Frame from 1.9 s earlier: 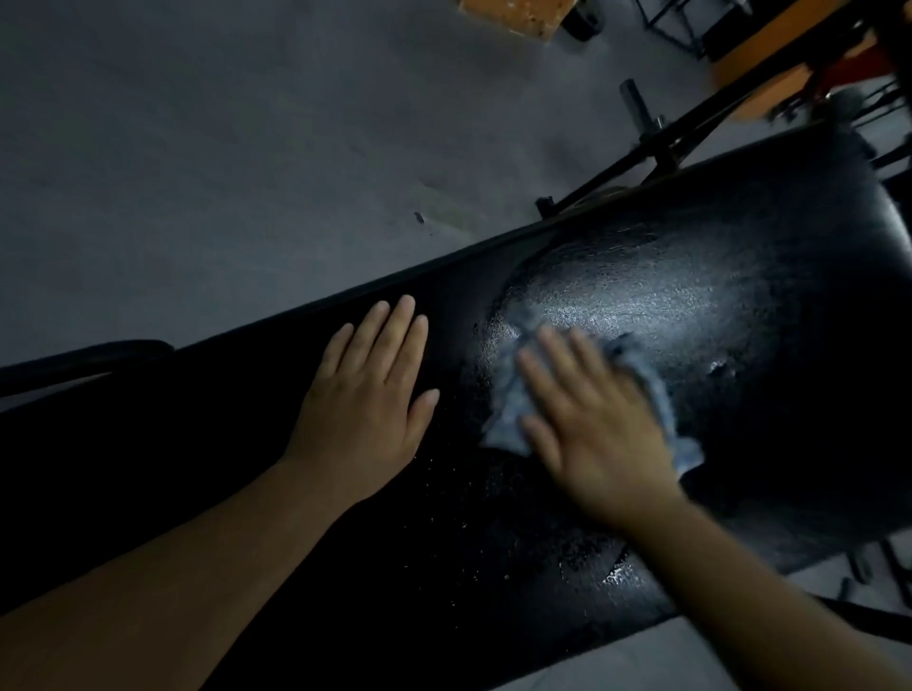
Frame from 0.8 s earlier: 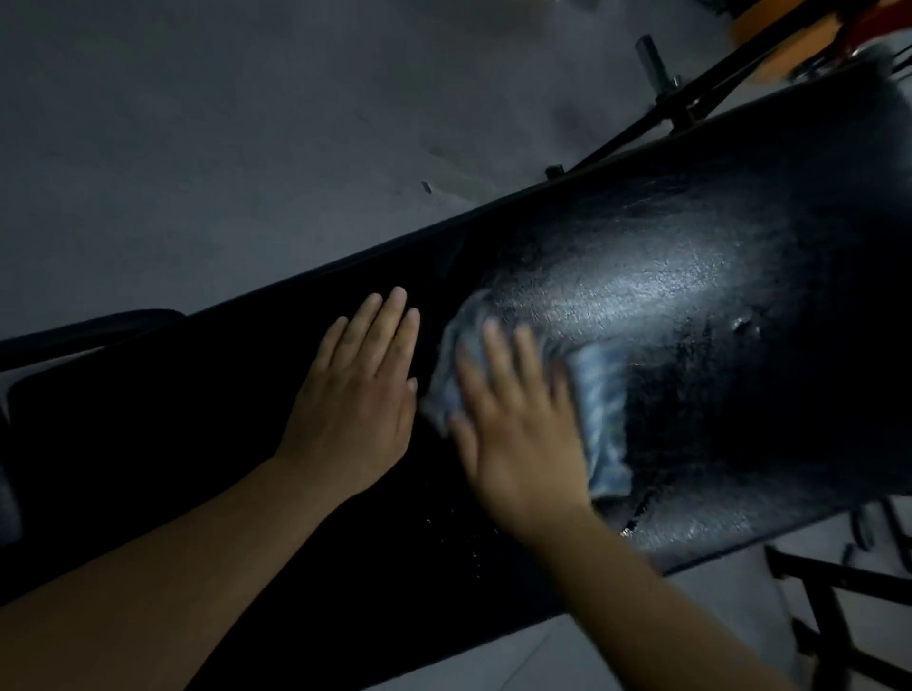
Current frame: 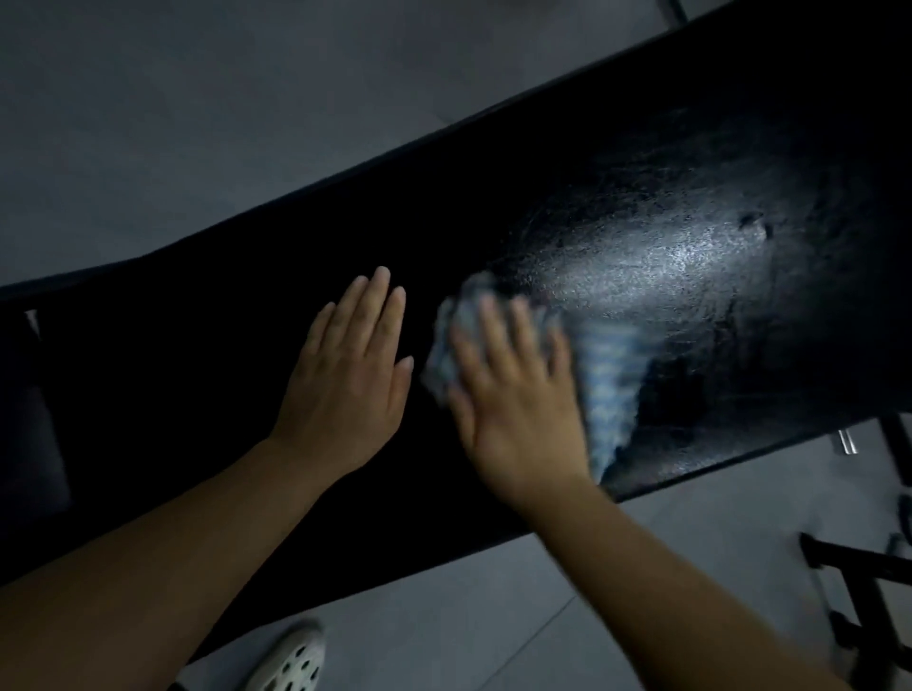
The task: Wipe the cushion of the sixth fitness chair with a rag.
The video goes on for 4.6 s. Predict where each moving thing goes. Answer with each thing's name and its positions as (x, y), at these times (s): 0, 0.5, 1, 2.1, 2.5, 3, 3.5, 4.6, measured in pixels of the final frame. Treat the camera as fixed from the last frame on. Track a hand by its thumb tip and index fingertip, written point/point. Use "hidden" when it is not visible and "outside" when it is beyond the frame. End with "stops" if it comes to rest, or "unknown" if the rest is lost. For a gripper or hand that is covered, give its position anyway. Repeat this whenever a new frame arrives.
blue striped rag: (539, 370) (476, 429) (500, 287) (421, 318) (453, 418) (501, 461) (487, 332) (349, 329)
left hand: (405, 357)/(387, 289) (352, 349)/(354, 294) (348, 307)/(343, 250) (317, 345)/(304, 289) (341, 380)/(328, 319) (360, 441)/(337, 380) (332, 411)/(315, 352) (279, 392)/(258, 338)
right hand: (458, 388)/(465, 325) (414, 468)/(403, 418) (444, 307)/(437, 257) (347, 347)/(347, 296) (388, 457)/(381, 402) (454, 497)/(446, 442) (427, 350)/(427, 296) (288, 367)/(284, 322)

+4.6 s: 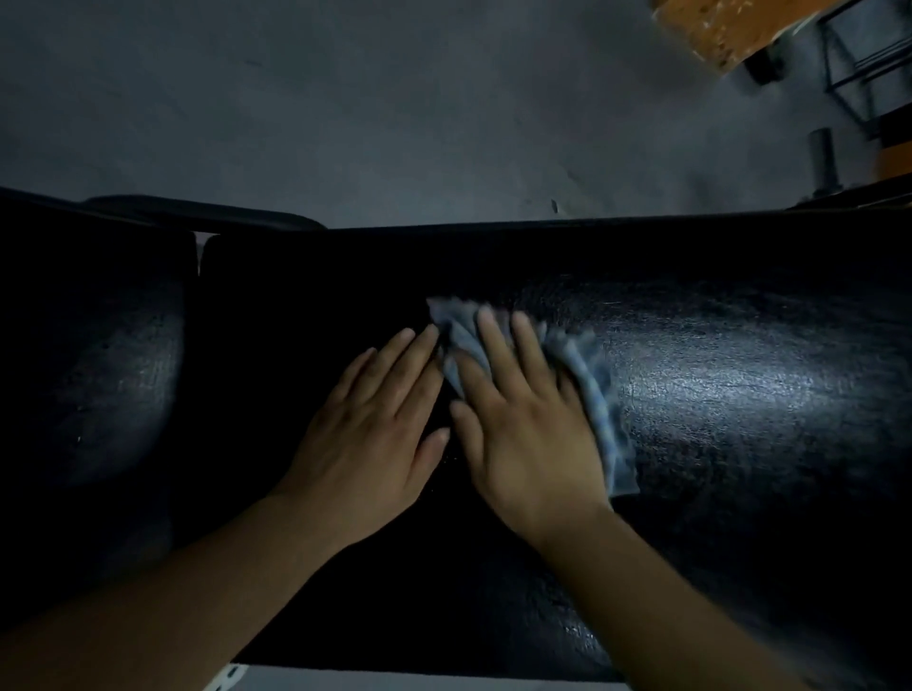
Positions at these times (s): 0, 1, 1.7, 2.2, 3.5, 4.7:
blue striped rag: (539, 385) (567, 523) (470, 531) (462, 536) (465, 402) (385, 317)
left hand: (440, 424)/(428, 354) (383, 556)/(374, 470) (347, 515)/(349, 436) (332, 531)/(327, 426) (262, 475)/(287, 379) (220, 429)/(226, 344)
right hand: (463, 402)/(464, 349) (505, 528)/(513, 462) (399, 563)/(403, 499) (400, 563)/(409, 503) (401, 403)/(416, 348) (323, 336)/(330, 288)

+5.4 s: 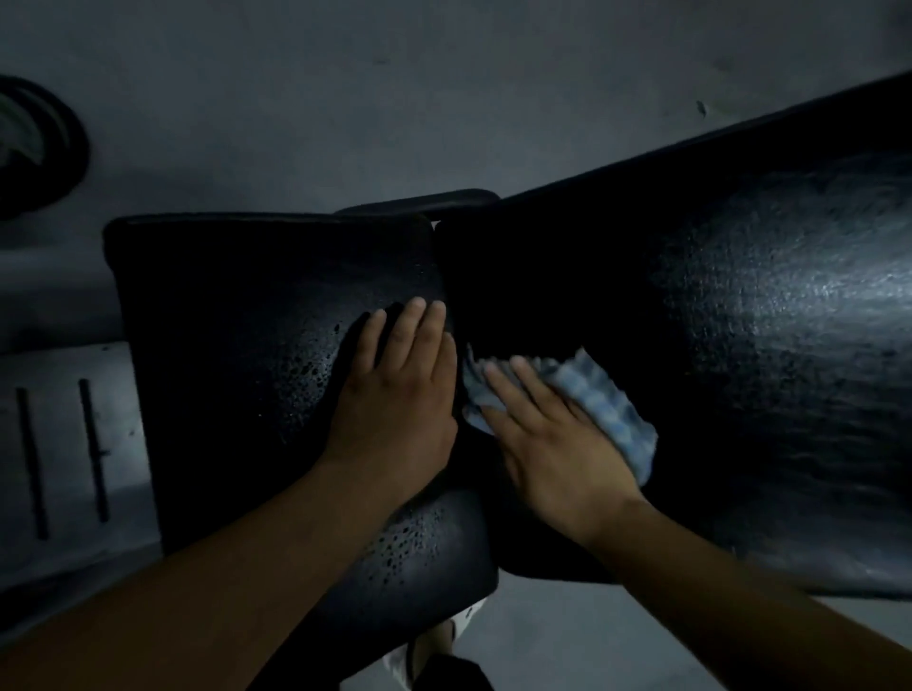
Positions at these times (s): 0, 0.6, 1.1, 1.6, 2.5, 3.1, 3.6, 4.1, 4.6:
blue striped rag: (566, 409) (565, 428) (625, 529) (464, 548) (442, 374) (391, 375) (384, 360) (363, 363) (297, 492)
left hand: (446, 402)/(442, 322) (443, 454)/(441, 381) (413, 509)/(412, 425) (379, 531)/(376, 444) (300, 455)/(310, 376) (251, 389)/(250, 298) (215, 381)/(208, 292) (190, 411)/(184, 322) (127, 497)/(148, 392)
right hand: (515, 443)/(496, 395) (504, 439)/(501, 383) (569, 558)/(550, 546) (406, 602)/(402, 532) (393, 377)/(403, 325) (301, 389)/(290, 338) (326, 376)/(337, 334) (271, 372)/(274, 309) (168, 559)/(169, 464)

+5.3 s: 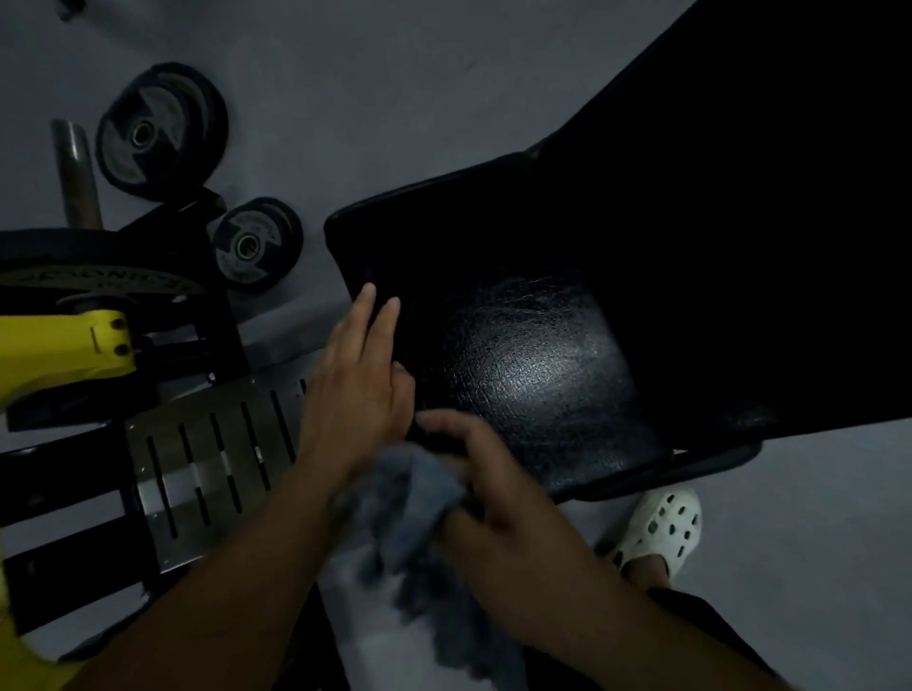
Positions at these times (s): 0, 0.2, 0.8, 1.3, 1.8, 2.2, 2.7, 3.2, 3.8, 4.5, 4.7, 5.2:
blue striped rag: (420, 534) (465, 407) (448, 271) (391, 322) (405, 202) (504, 197) (533, 303) (532, 387) (611, 349) (632, 160) (684, 336) (742, 341)
left hand: (395, 363)/(388, 299) (384, 359)/(378, 300) (372, 336)/(355, 279) (342, 324)/(324, 266) (345, 299)/(325, 243) (379, 280)/(366, 227) (422, 284)/(412, 237) (466, 339)/(464, 285) (532, 356)/(533, 300) (586, 297)/(578, 244) (603, 294)/(595, 238) (674, 281)/(660, 218)
right hand: (429, 499)/(401, 426) (456, 383)/(437, 347) (391, 303)/(396, 258) (382, 320)/(368, 272) (421, 216)/(406, 166) (468, 229)/(476, 188) (479, 353)/(489, 295) (480, 449)/(488, 396) (617, 365)/(589, 343) (595, 187)/(586, 127) (680, 401)/(644, 340) (764, 377)/(715, 330)

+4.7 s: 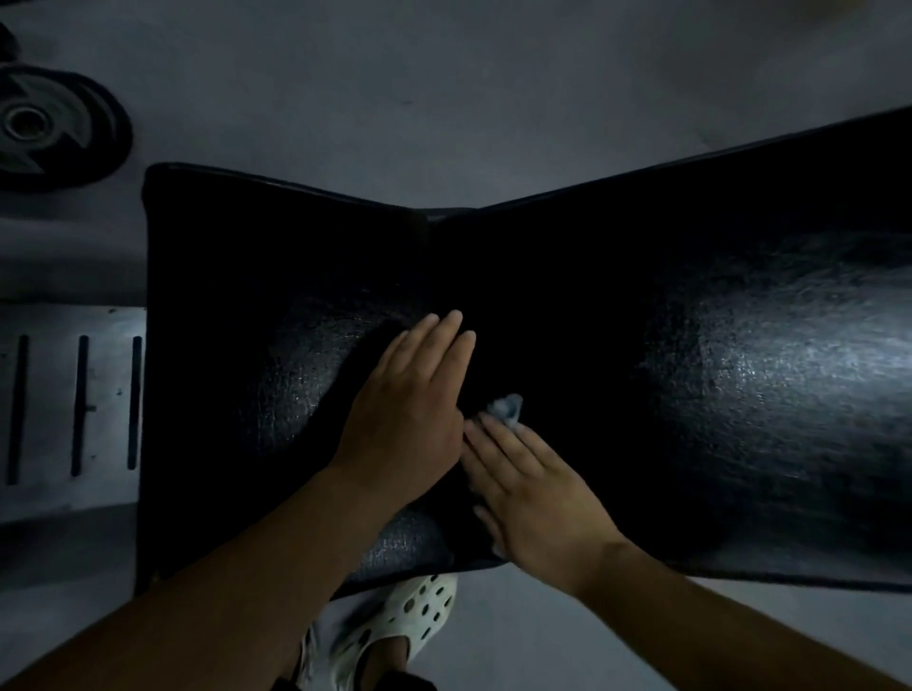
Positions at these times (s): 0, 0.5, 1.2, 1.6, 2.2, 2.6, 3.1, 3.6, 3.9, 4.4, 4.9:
blue striped rag: (502, 449) (543, 470) (626, 438) (669, 243) (741, 433) (767, 453) (831, 434) outside outside outside outside
left hand: (449, 390)/(460, 331) (511, 400)/(518, 338) (583, 430)/(576, 364) (613, 379)/(601, 315) (666, 452)/(647, 380) (704, 395)/(678, 325) (756, 354)/(725, 282) (827, 344)/(783, 272) outside/(884, 286) outside/(898, 286) outside
right hand: (478, 511)/(467, 441) (549, 509)/(526, 452) (605, 493)/(585, 429) (642, 280)/(636, 231) (724, 496)/(704, 425) (745, 542)/(723, 457) (805, 512)/(775, 421) outside/(873, 482) outside outside outside

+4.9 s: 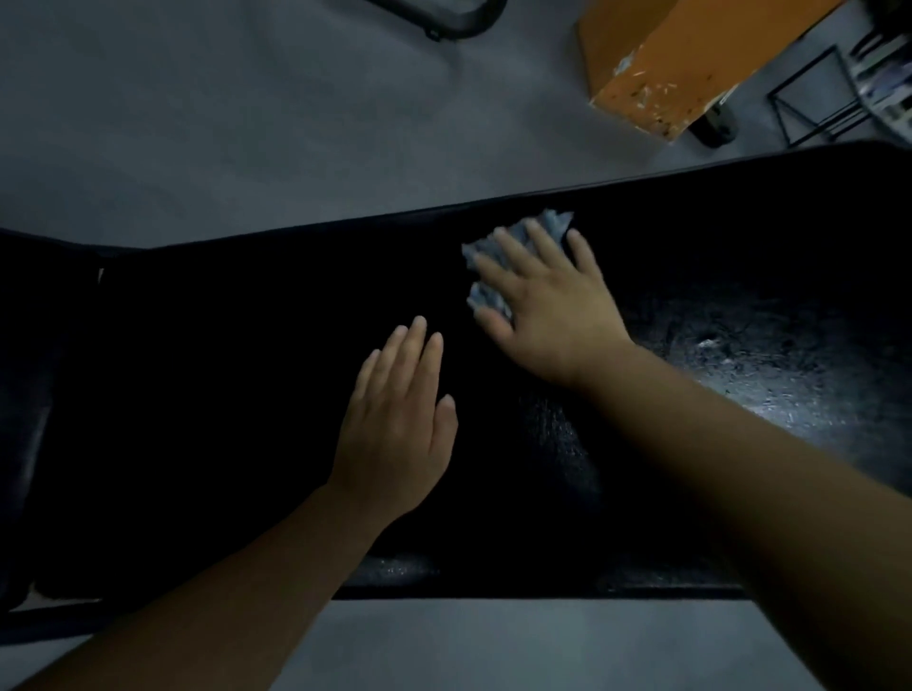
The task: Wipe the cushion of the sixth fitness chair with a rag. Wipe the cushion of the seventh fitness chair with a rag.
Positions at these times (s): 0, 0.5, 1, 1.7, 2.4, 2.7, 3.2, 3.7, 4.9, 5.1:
blue striped rag: (516, 264) (524, 352) (579, 402) (805, 253) (848, 366) outside outside outside outside outside
left hand: (443, 393)/(429, 339) (477, 365)/(465, 308) (519, 366)/(495, 308) (681, 373)/(643, 298) (823, 373)/(796, 288) outside outside outside outside outside
right hand: (478, 304)/(474, 249) (502, 416)/(489, 352) (571, 477)/(532, 409) (776, 290)/(751, 237) (817, 423)/(797, 356) outside outside outside outside outside

